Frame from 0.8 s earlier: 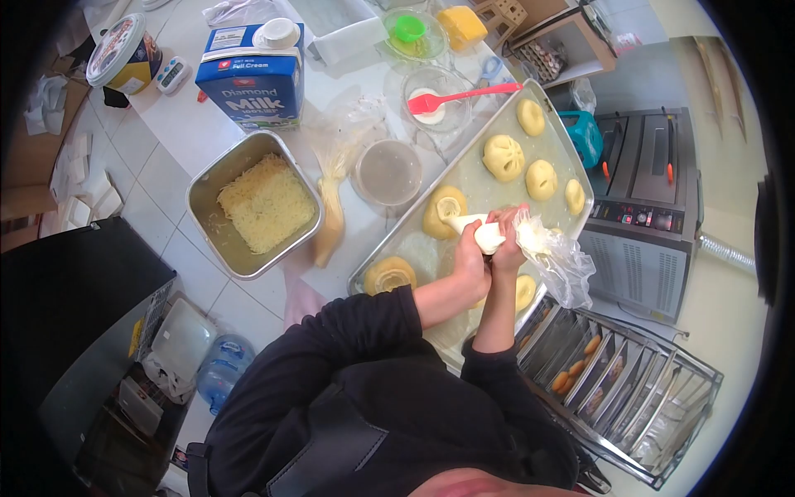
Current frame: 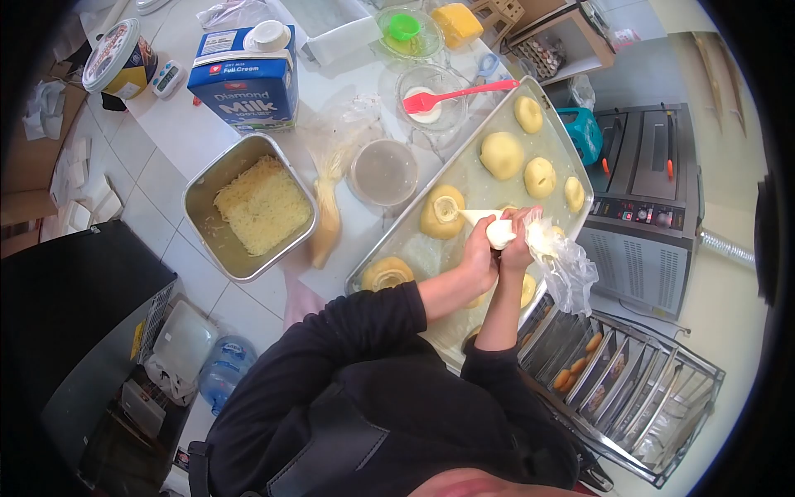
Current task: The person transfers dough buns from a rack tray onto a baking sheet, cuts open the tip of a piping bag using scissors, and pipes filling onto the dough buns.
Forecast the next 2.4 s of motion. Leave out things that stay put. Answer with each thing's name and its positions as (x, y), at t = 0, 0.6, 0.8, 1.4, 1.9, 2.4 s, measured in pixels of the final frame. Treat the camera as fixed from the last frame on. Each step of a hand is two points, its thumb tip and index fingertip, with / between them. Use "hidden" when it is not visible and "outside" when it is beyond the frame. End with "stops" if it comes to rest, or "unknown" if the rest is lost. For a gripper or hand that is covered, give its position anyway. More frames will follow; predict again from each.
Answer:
piping bag with white cream: (522, 232) (515, 219) (512, 218) (508, 229) (515, 242) (522, 241)
left hand: (489, 215)/(507, 218) (482, 202)/(502, 199) (476, 204)/(497, 200) (469, 214)/(488, 210) (479, 225)/(498, 225) (488, 224)/(506, 225)
right hand: (524, 210)/(512, 219) (518, 193)/(507, 208) (514, 192)/(502, 206) (511, 199)/(499, 215) (512, 216)/(505, 223) (520, 217)/(512, 225)

